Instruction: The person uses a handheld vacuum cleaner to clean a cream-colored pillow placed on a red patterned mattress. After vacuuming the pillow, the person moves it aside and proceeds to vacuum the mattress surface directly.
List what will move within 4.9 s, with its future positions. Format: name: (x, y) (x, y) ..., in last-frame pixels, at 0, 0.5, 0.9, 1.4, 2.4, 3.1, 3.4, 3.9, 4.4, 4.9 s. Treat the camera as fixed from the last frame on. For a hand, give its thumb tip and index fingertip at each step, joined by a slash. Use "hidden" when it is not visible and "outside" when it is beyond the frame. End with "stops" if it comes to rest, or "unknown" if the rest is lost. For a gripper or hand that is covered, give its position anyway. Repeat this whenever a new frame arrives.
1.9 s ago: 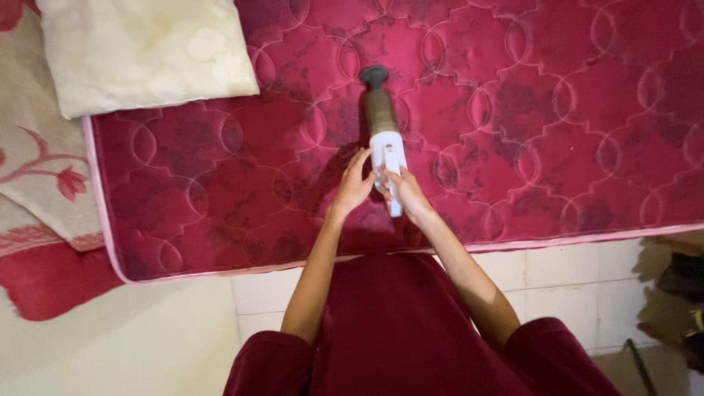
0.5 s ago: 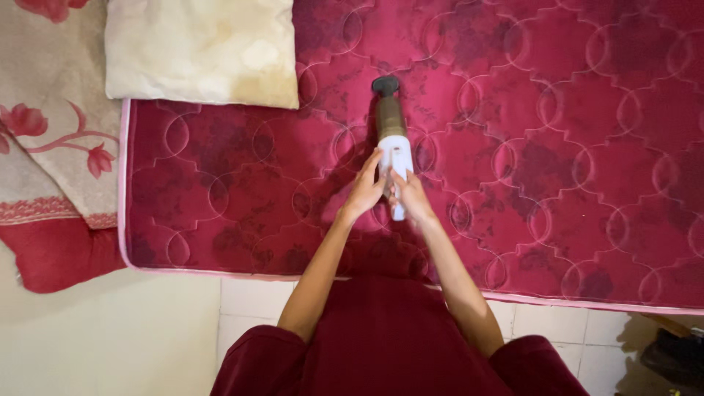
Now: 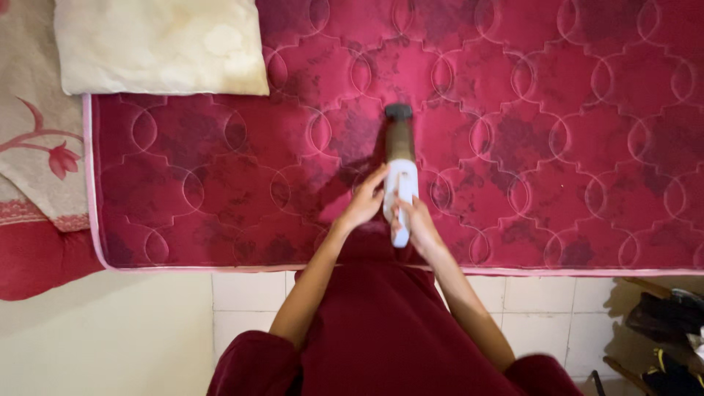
white handheld vacuum cleaner: (400, 169) (409, 152) (405, 136) (428, 153) (433, 129) (443, 141) (444, 139) (432, 135) (421, 167) (414, 105)
left hand: (383, 192)/(389, 167) (396, 182)/(397, 151) (400, 175)/(392, 147) (417, 200)/(413, 175) (440, 137)/(446, 125) (449, 156)/(453, 143) (449, 147)/(453, 137) (435, 145)/(440, 132) (425, 181)/(427, 165) (417, 114)/(420, 99)
right hand: (400, 201)/(395, 196) (411, 181)/(405, 180) (411, 160)/(400, 159) (430, 184)/(421, 179) (436, 156)/(432, 161) (441, 174)/(439, 178) (444, 168)/(442, 173) (430, 167)/(428, 167) (423, 204)/(422, 203) (413, 131)/(413, 134)

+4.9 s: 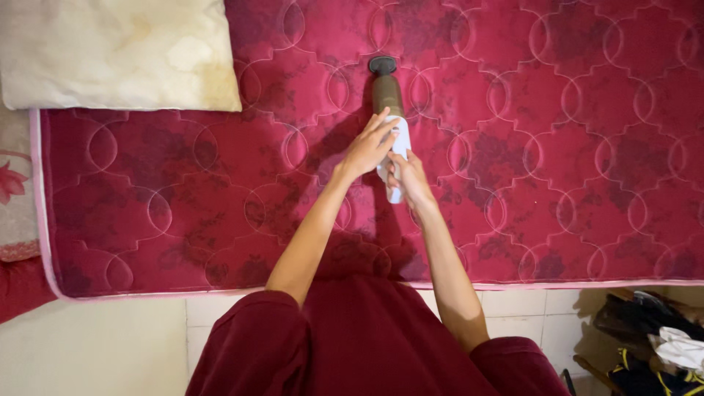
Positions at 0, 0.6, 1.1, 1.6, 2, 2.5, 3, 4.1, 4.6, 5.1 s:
white handheld vacuum cleaner: (392, 125) (367, 125) (379, 116) (371, 77) (364, 96) (356, 126) (348, 54) (341, 118) (322, 66) (325, 104)
left hand: (395, 134)/(397, 119) (375, 138)/(376, 120) (389, 127)/(391, 111) (376, 98)/(380, 78) (371, 111)/(374, 92) (361, 147)/(364, 127) (353, 67)/(357, 52) (348, 131)/(348, 113) (327, 78)/(327, 62) (333, 119)/(332, 101)
right hand: (391, 153)/(391, 154) (370, 157)/(370, 159) (387, 142)/(381, 145) (373, 113)/(370, 119) (367, 132)/(366, 131) (356, 165)/(355, 161) (345, 86)/(345, 88) (349, 151)/(346, 148) (328, 95)/(327, 96) (335, 136)/(332, 133)

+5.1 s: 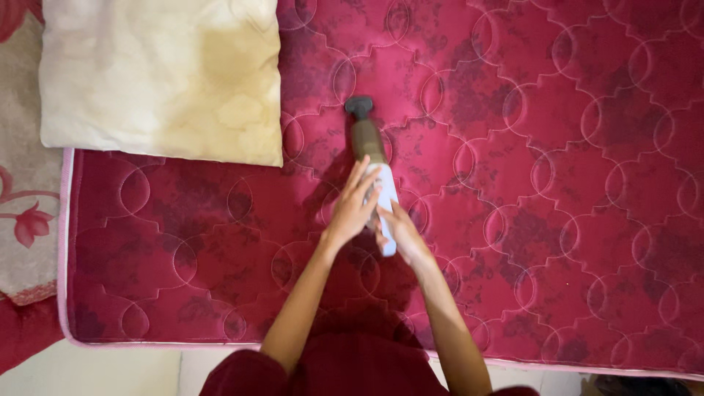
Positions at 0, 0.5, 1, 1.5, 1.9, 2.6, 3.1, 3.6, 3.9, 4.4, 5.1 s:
white handheld vacuum cleaner: (374, 172) (374, 172) (362, 124) (341, 171) (329, 126) (308, 101) (309, 158) (309, 143) (342, 183) (360, 150) (423, 169)
left hand: (381, 190)/(382, 170) (381, 190)/(380, 169) (371, 138)/(372, 120) (344, 186)/(348, 167) (337, 137)/(341, 120) (314, 100)/(320, 87) (313, 169)/(319, 153) (308, 160)/(312, 141) (339, 202)/(344, 180) (356, 161)/(362, 143) (416, 176)/(422, 161)
right hand: (381, 207)/(376, 199) (383, 208)/(376, 202) (368, 158)/(365, 160) (341, 204)/(338, 199) (333, 156)/(331, 161) (308, 119)/(306, 126) (312, 192)/(312, 190) (306, 186)/(305, 178) (338, 225)/(338, 222) (351, 189)/(349, 188) (407, 205)/(404, 201)

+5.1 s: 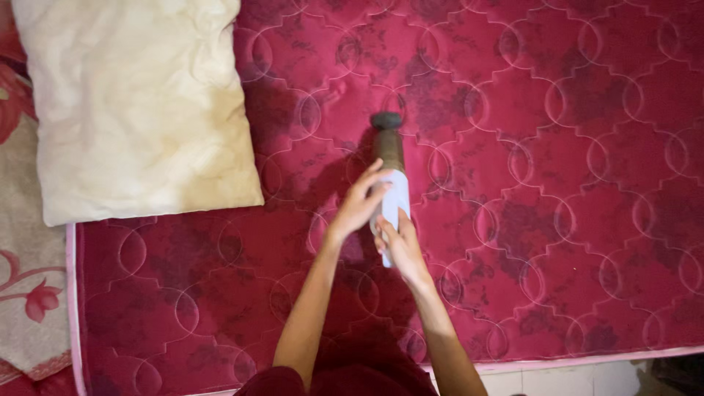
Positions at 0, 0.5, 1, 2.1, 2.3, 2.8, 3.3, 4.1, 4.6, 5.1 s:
white handheld vacuum cleaner: (392, 181) (407, 146) (431, 201) (448, 222) (444, 217) (446, 163) (471, 169) (460, 191) (451, 162) (441, 191)
left hand: (388, 189)/(392, 174) (410, 149)/(408, 136) (438, 214)/(430, 191) (459, 247)/(440, 212) (454, 235)/(437, 205) (456, 177)/(439, 151) (476, 183)/(461, 160) (458, 222)/(460, 224) (455, 188)/(453, 190) (444, 222)/(447, 228)
right hand: (382, 219)/(380, 216) (407, 171)/(407, 173) (434, 229)/(429, 232) (455, 266)/(449, 268) (450, 250)/(445, 251) (452, 193)/(447, 198) (474, 201)/(472, 204) (470, 225)/(465, 216) (455, 187)/(445, 181) (452, 218)/(443, 205)

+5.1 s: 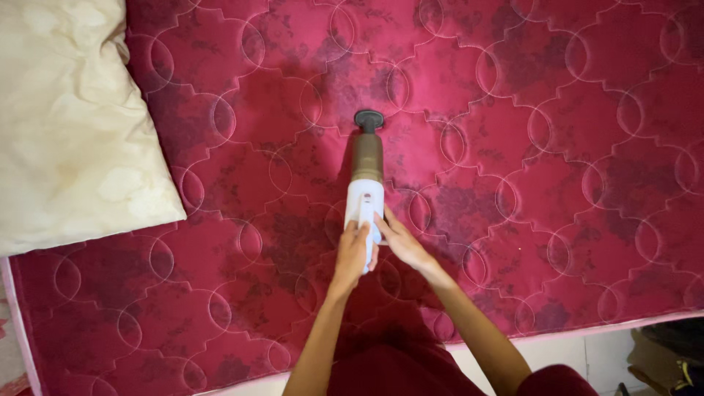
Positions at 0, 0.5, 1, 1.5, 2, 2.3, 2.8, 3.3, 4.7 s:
white handheld vacuum cleaner: (365, 188) (366, 137) (364, 144) (354, 185) (346, 141) (363, 169) (349, 172) (342, 142) (365, 255)
left hand: (366, 222)/(374, 226) (371, 164)/(376, 166) (368, 168)/(372, 173) (362, 216)/(367, 216) (349, 174)/(355, 173) (368, 203)/(369, 199) (352, 207)/(357, 203) (346, 171)/(353, 174) (364, 290)/(371, 291)
right hand: (377, 215)/(375, 200) (382, 158)/(380, 151) (377, 166)/(377, 153) (368, 205)/(368, 192) (362, 171)/(359, 160) (376, 203)/(381, 183) (361, 202)/(367, 182) (356, 172)/(356, 155) (373, 281)/(377, 257)

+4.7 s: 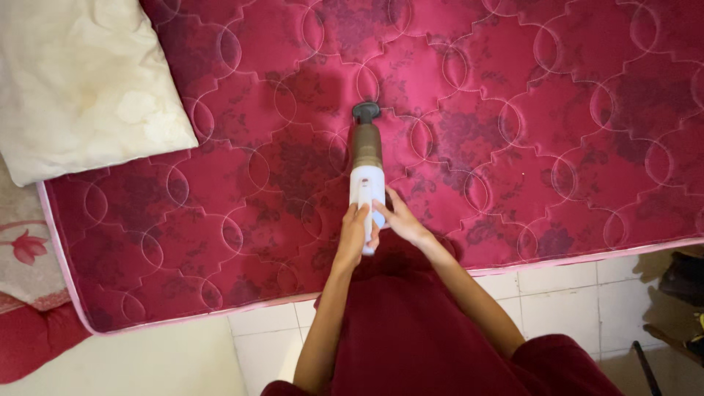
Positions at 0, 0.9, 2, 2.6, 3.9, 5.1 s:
white handheld vacuum cleaner: (366, 176) (375, 131) (390, 133) (402, 104) (415, 118) (378, 164)
left hand: (365, 205)/(372, 208) (374, 157)/(379, 162) (383, 158)/(389, 162) (394, 128)/(398, 133) (406, 138)/(408, 145) (375, 189)/(380, 197)
right hand: (374, 201)/(379, 184) (383, 159)/(386, 145) (394, 165)/(399, 148) (400, 134)/(410, 120) (410, 149)/(419, 133) (389, 176)/(384, 175)

